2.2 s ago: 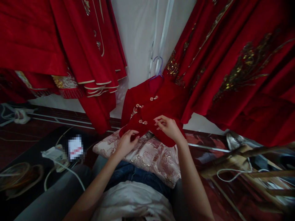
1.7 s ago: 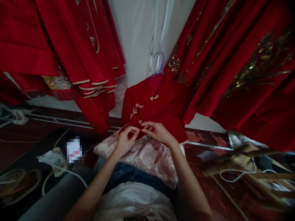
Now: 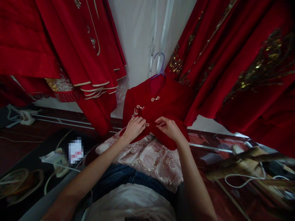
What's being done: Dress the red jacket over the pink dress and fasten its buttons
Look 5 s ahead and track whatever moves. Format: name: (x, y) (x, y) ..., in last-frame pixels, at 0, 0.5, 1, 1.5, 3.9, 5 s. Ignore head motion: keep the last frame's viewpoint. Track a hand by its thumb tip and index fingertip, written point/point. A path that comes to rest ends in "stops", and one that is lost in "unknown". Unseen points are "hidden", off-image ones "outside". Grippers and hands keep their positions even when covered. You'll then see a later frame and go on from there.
red jacket with flower clasps: (156, 110) (156, 110) (157, 110) (157, 110) (161, 92) hidden
pink brocade dress: (146, 157) (146, 157) (146, 157) (146, 157) (146, 157) (152, 140)
left hand: (145, 124)/(145, 125) (141, 109)/(142, 107) (142, 109)/(142, 108) (143, 107)/(143, 108) unknown
right hand: (157, 125)/(156, 123) (160, 124)/(157, 122) (162, 123)/(159, 122) (165, 122)/(162, 121) (191, 83)/(191, 93) (189, 89)/(187, 90)

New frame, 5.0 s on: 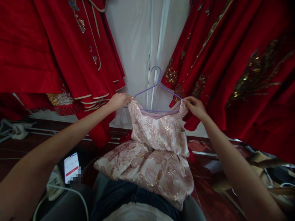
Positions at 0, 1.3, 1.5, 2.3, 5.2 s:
left hand: (131, 99)/(132, 98) (155, 124)/(154, 125) (157, 125)/(155, 126) (129, 106)/(128, 110) (130, 123)/(130, 123)

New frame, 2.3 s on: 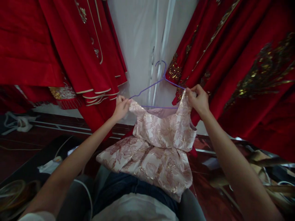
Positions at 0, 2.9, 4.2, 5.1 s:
red jacket with flower clasps: hidden (129, 128) (136, 111) (150, 100)
pink brocade dress: (156, 147) (156, 142) (152, 145) (151, 153)
left hand: (131, 101)/(130, 105) (131, 119)/(132, 119) (146, 89)/(143, 88) unknown
right hand: (187, 89)/(190, 93) (182, 91)/(184, 97) (174, 92)/(179, 95) (188, 91)/(186, 85)

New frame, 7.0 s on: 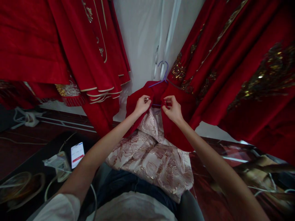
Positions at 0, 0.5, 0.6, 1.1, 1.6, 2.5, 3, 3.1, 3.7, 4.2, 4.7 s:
left hand: (149, 102)/(150, 100) (156, 105)/(154, 101) (157, 105)/(155, 103) (155, 106)/(156, 103) (160, 104)/(158, 104) (160, 106)/(160, 106) (147, 128)/(146, 122) (144, 130)/(143, 128) (163, 127)/(162, 129) (147, 120)/(144, 119) (144, 116)/(143, 113)
right hand: (164, 106)/(165, 100) (161, 106)/(162, 100) (162, 105)/(161, 100) (162, 102)/(158, 98) (162, 102)/(161, 98) (162, 105)/(161, 99) (173, 118)/(175, 116) (175, 116)/(177, 114) (160, 107)/(162, 106) (152, 117)/(153, 113) (148, 119)/(147, 113)

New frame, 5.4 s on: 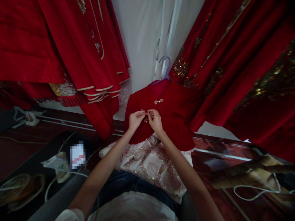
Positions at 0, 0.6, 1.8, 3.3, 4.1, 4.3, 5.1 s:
left hand: (146, 114)/(145, 112) (146, 114)/(145, 112) (144, 118)/(141, 115) (146, 124)/(146, 121) (146, 124)/(146, 122) (146, 125)/(145, 121) (147, 124)/(148, 123)
right hand: (149, 114)/(147, 112) (148, 113)/(147, 112) (157, 120)/(155, 117) (149, 124)/(149, 121) (150, 122)/(149, 121) (151, 122)/(151, 121) (169, 119)/(167, 118)

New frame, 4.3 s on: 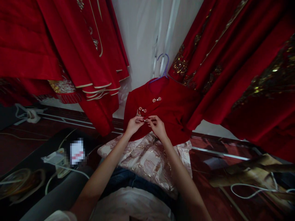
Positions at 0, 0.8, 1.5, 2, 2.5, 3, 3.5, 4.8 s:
left hand: (144, 122)/(144, 119) (146, 122)/(146, 121) (147, 121)/(148, 121) (147, 125)/(147, 121) (142, 123)/(142, 119) (144, 111)/(145, 111) (148, 107)/(149, 106) (150, 104)/(150, 105)
right hand: (149, 120)/(149, 118) (166, 116)/(165, 116) (164, 118)/(163, 117) (150, 132)/(148, 125) (152, 136)/(149, 130) (154, 135)/(151, 130) (155, 135)/(153, 131) (149, 94)/(156, 91)

